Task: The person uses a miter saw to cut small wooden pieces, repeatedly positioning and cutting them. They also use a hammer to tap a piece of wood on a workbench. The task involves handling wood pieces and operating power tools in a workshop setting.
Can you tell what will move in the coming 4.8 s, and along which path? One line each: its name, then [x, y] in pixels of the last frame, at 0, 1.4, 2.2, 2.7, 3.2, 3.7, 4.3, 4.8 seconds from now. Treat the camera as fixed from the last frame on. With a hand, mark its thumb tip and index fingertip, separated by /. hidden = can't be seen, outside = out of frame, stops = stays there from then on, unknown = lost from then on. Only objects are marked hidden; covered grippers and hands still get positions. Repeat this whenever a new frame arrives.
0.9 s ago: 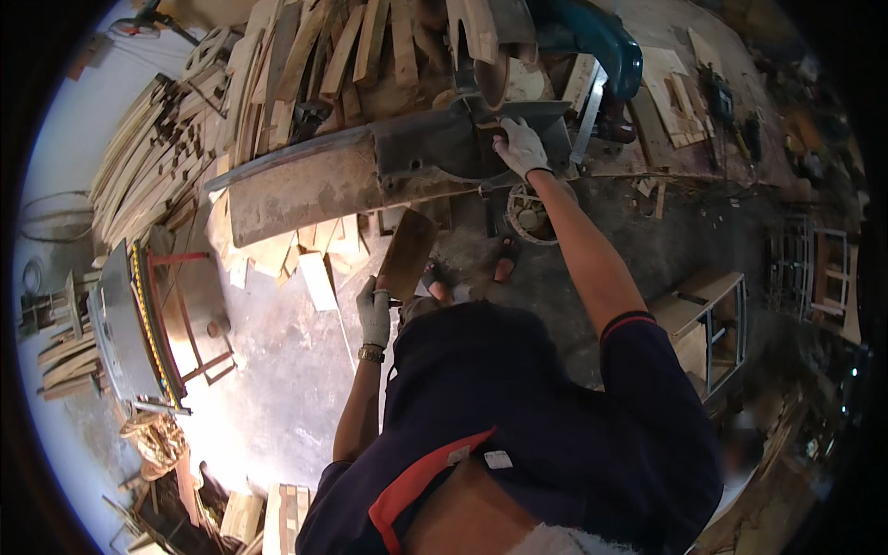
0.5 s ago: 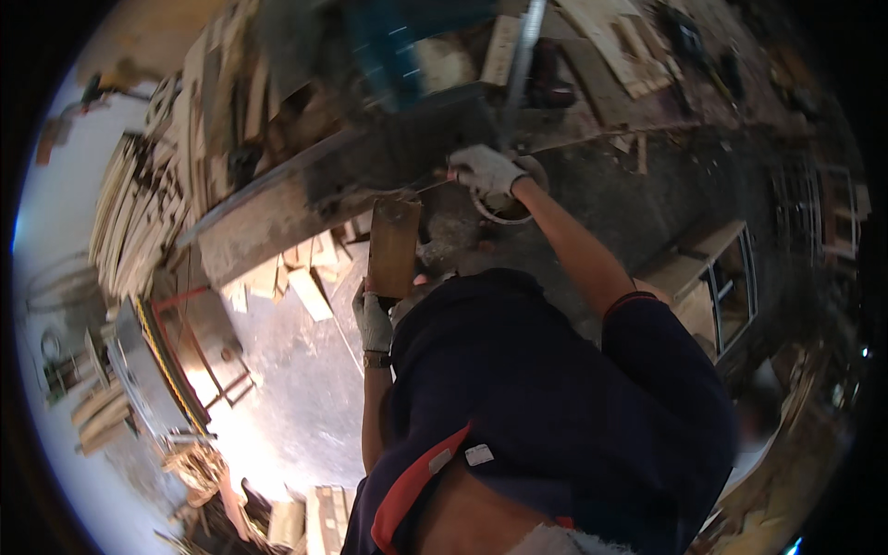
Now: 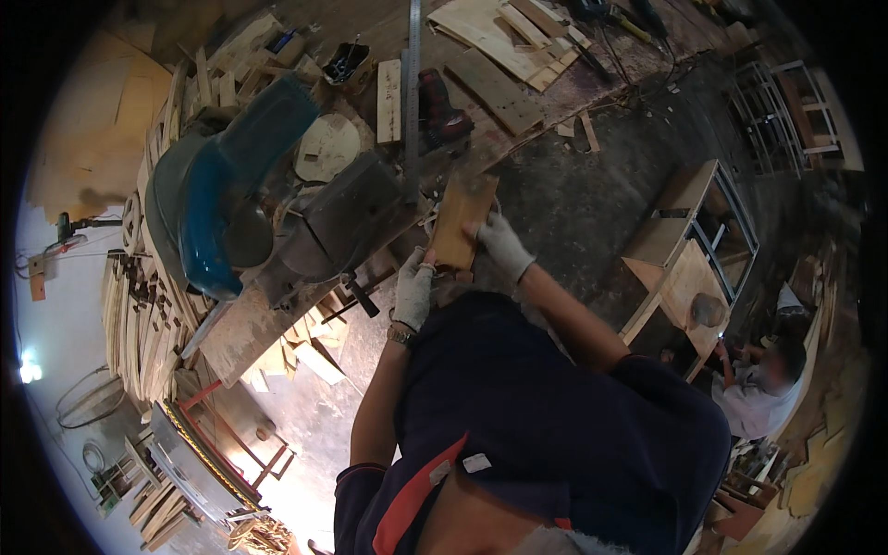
short flat wooden board: [461, 222] [406, 289] [338, 226] [322, 229] [322, 229] [321, 229] [327, 229] [317, 238]
miter saw with teal handle and grey guard: [215, 194] [215, 194] [215, 194] [207, 199] [209, 201] [213, 193] [219, 202] [312, 198]
left hand: [426, 253]/[433, 249] [346, 283]/[351, 272] [329, 263]/[305, 247] [318, 262]/[293, 251] [316, 262]/[291, 252] [315, 261]/[290, 251] [318, 258]/[290, 247] [316, 266]/[291, 252]
right hand: [466, 221]/[463, 215] [458, 310]/[456, 279] [215, 175]/[251, 94] [219, 167]/[239, 98] [220, 163]/[234, 98] [227, 152]/[233, 85] [256, 168]/[250, 106] [389, 253]/[390, 235]

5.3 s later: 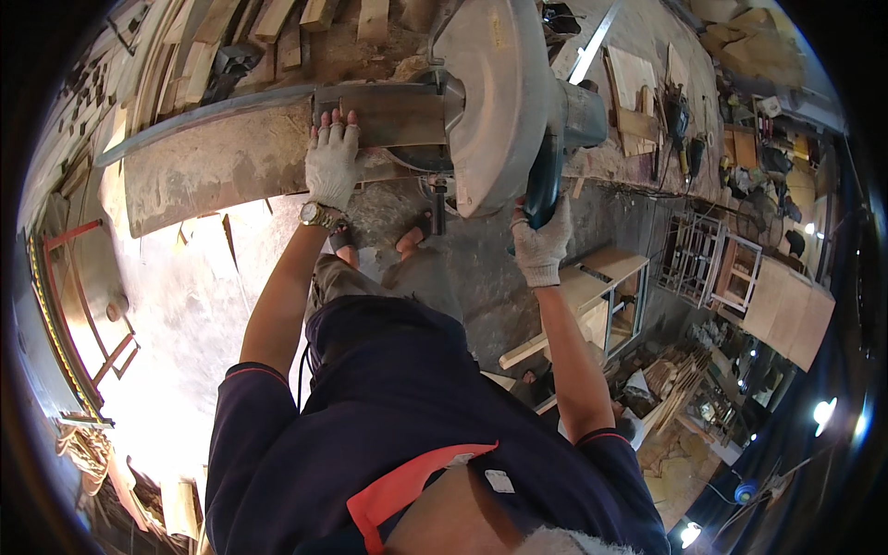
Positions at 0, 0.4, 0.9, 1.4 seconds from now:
short flat wooden board: [395, 118] [396, 122] [361, 121] [384, 95]
miter saw with teal handle and grey guard: [511, 111] [495, 122] [465, 93] [526, 22]
left hand: [369, 148]/[350, 114] [359, 154]/[346, 117] [350, 142]/[330, 110] [331, 129]/[321, 91]
right hand: [521, 209]/[533, 193] [512, 215]/[527, 199] [481, 208]/[511, 175] [571, 96]/[570, 87]

